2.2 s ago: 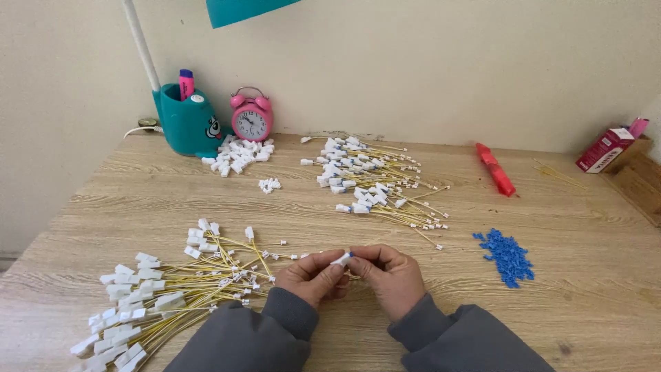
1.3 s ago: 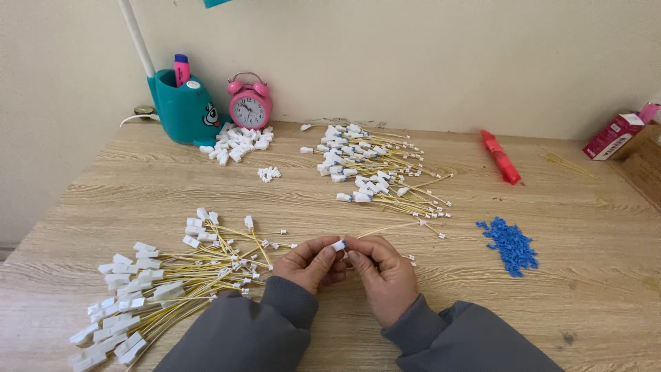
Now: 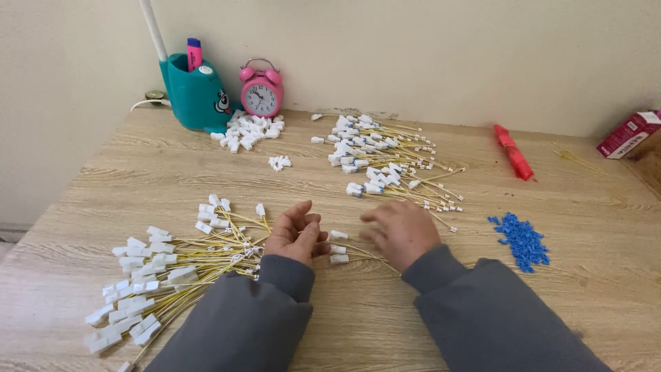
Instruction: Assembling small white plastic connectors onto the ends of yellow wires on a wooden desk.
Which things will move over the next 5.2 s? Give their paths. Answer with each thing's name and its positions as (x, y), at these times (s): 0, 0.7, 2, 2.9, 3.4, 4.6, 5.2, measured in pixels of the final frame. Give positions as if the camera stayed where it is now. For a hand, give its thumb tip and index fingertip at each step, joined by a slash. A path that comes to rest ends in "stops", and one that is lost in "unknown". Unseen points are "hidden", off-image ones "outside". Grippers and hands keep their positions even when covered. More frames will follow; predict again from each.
yellow wire with white connectors: (355, 240) (370, 240) (376, 232) (375, 220) (377, 222) (367, 199) (387, 205)
small blue plastic clip: hidden hidden hidden (359, 229) (351, 229) hidden (366, 206)
left hand: (315, 225)/(310, 206) (327, 237)/(332, 229) (340, 239)/(338, 231) (345, 246)/(344, 232) (335, 239)/(336, 228) (303, 213)/(302, 207) (312, 224)/(306, 209)
right hand: (363, 232)/(363, 221) (489, 211)/(480, 204) (457, 205)/(454, 204) (366, 232)/(361, 225) (361, 240)/(355, 224) (388, 204)/(381, 199) (366, 234)/(375, 239)

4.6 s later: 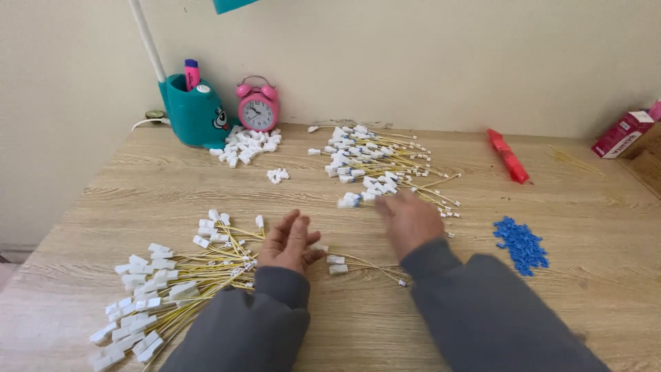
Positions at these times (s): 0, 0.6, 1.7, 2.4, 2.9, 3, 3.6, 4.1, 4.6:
yellow wire with white connectors: (364, 205) (386, 209) stops
yellow wire with white connectors: (346, 256) (355, 248) (345, 221) (349, 227) (356, 224) (359, 222) (380, 221) (377, 228) (375, 236)
left hand: (300, 221)/(299, 215) (310, 232)/(303, 217) (316, 234)/(321, 227) (320, 238)/(324, 229) (321, 238)/(326, 230) (324, 239)/(329, 230) (349, 254)/(351, 239) (345, 252)/(347, 237) (343, 251)/(346, 238)
right hand: (385, 209)/(377, 204) (364, 239)/(373, 245) (487, 210)/(477, 203) (494, 216)/(487, 219) (479, 217)/(478, 219) (454, 209)/(455, 208) (367, 239)/(367, 233) (367, 245)/(358, 234) (363, 249)/(353, 241)

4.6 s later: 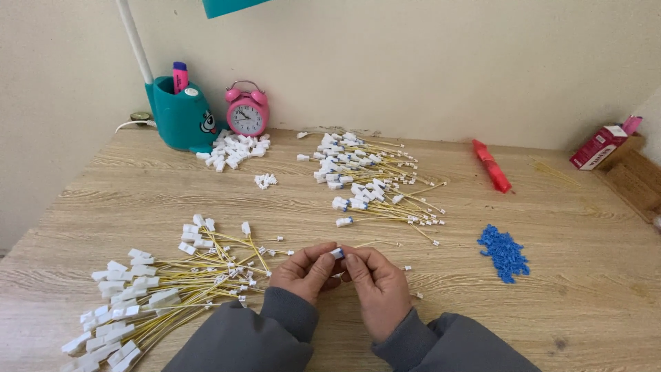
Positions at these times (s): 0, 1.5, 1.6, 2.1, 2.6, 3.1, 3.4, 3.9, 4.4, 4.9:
yellow wire with white connectors: (362, 246) (373, 221) stops
yellow wire with white connectors: hidden (365, 272) (370, 268) (376, 266) (374, 264) (376, 251) (375, 250) (385, 245) (391, 230) (381, 232)
small blue plastic clip: hidden hidden hidden hidden hidden (409, 255) (404, 255) (373, 261) (363, 258) (362, 256)
left hand: (330, 261)/(333, 248) (325, 264)/(328, 252) (323, 261)/(325, 247) (326, 260)/(328, 248) (326, 261)/(327, 250) (332, 263)/(333, 251) (334, 264)/(336, 254) (353, 278)/(350, 259) stops
right hand: (349, 259)/(340, 251) (392, 245)/(386, 249) (452, 230)/(443, 225) (492, 247)/(481, 247) (471, 246)/(471, 246) (421, 259)/(411, 248) (414, 258)/(399, 246) (379, 268)/(374, 258) (368, 265)/(363, 255) (370, 264)/(363, 253)

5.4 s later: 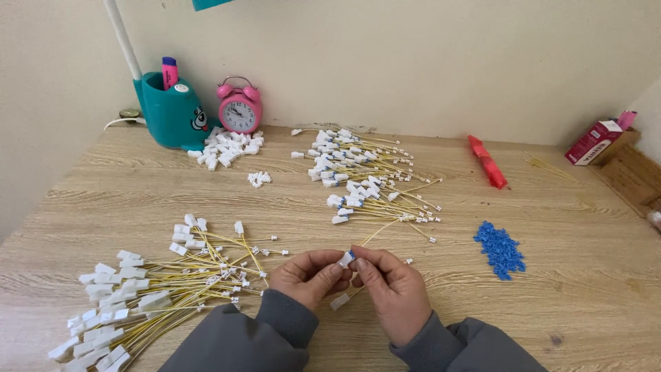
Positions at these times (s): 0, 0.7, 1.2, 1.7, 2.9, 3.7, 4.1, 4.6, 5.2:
yellow wire with white connectors: (375, 235) (382, 242) (408, 229) stops
yellow wire with white connectors: (357, 291) (357, 291) (357, 291) (369, 285) (369, 264) (381, 247) (388, 240) (383, 239) (381, 236)
small blue plastic clip: (352, 253) (349, 260) (362, 244) (373, 229) stops
left hand: (339, 271)/(340, 257) (338, 272)/(339, 261) (337, 273)/(331, 248) (341, 290)/(336, 283) (335, 269)/(331, 254) (331, 267)/(333, 253) (338, 272)/(343, 257) (335, 268)/(339, 256) (333, 267)/(337, 256)
right hand: (361, 264)/(352, 250) (358, 271)/(349, 257) (388, 228)/(381, 196) (493, 237)/(476, 234) (417, 249)/(416, 246) (365, 261)/(358, 249) (366, 262)/(367, 253) (363, 265)/(357, 252) (363, 268)/(352, 252)

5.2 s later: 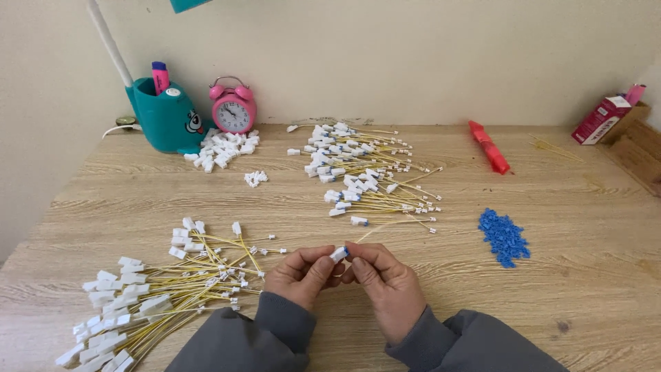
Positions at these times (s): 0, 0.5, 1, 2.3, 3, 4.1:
yellow wire with white connectors: (376, 229) (371, 230) (364, 219) hidden hidden hidden
large pile of yellow wires: (157, 292) (157, 292) (157, 292) (176, 283) (184, 293) (166, 311)
left hand: (328, 263)/(332, 251) (322, 254)/(325, 244) (323, 257)/(319, 236) (172, 364)/(148, 311) (190, 343)/(181, 270) (167, 326)/(172, 306)
right hand: (355, 263)/(345, 247) (353, 255)/(345, 234) (361, 203)/(356, 189) (268, 263)/(268, 254) (224, 259)/(239, 244) (326, 251)/(320, 232)

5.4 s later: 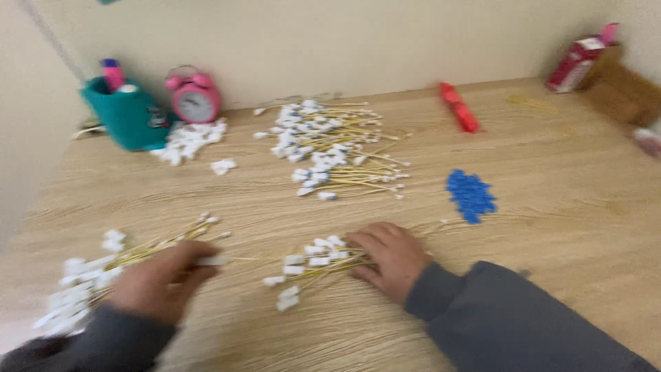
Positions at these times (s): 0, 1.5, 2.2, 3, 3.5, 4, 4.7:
yellow wire with white connectors: (240, 259) (355, 208) (354, 185) (342, 187) (345, 197) (347, 205) (352, 200)
small blue plastic clip: hidden hidden (321, 209) (322, 213) (315, 217) (314, 220) (328, 198)
left hand: (214, 272)/(214, 255) (305, 225)/(310, 216) (297, 224)/(307, 209) (315, 236)/(320, 220) (306, 233)/(316, 220) (306, 231)/(314, 220) (312, 240)/(313, 219)
right hand: (348, 272)/(346, 239) (450, 182)/(451, 180) (328, 216)/(326, 206) (330, 220)/(327, 210) (325, 224)/(316, 213) (322, 233)/(314, 219) (340, 231)/(345, 218)

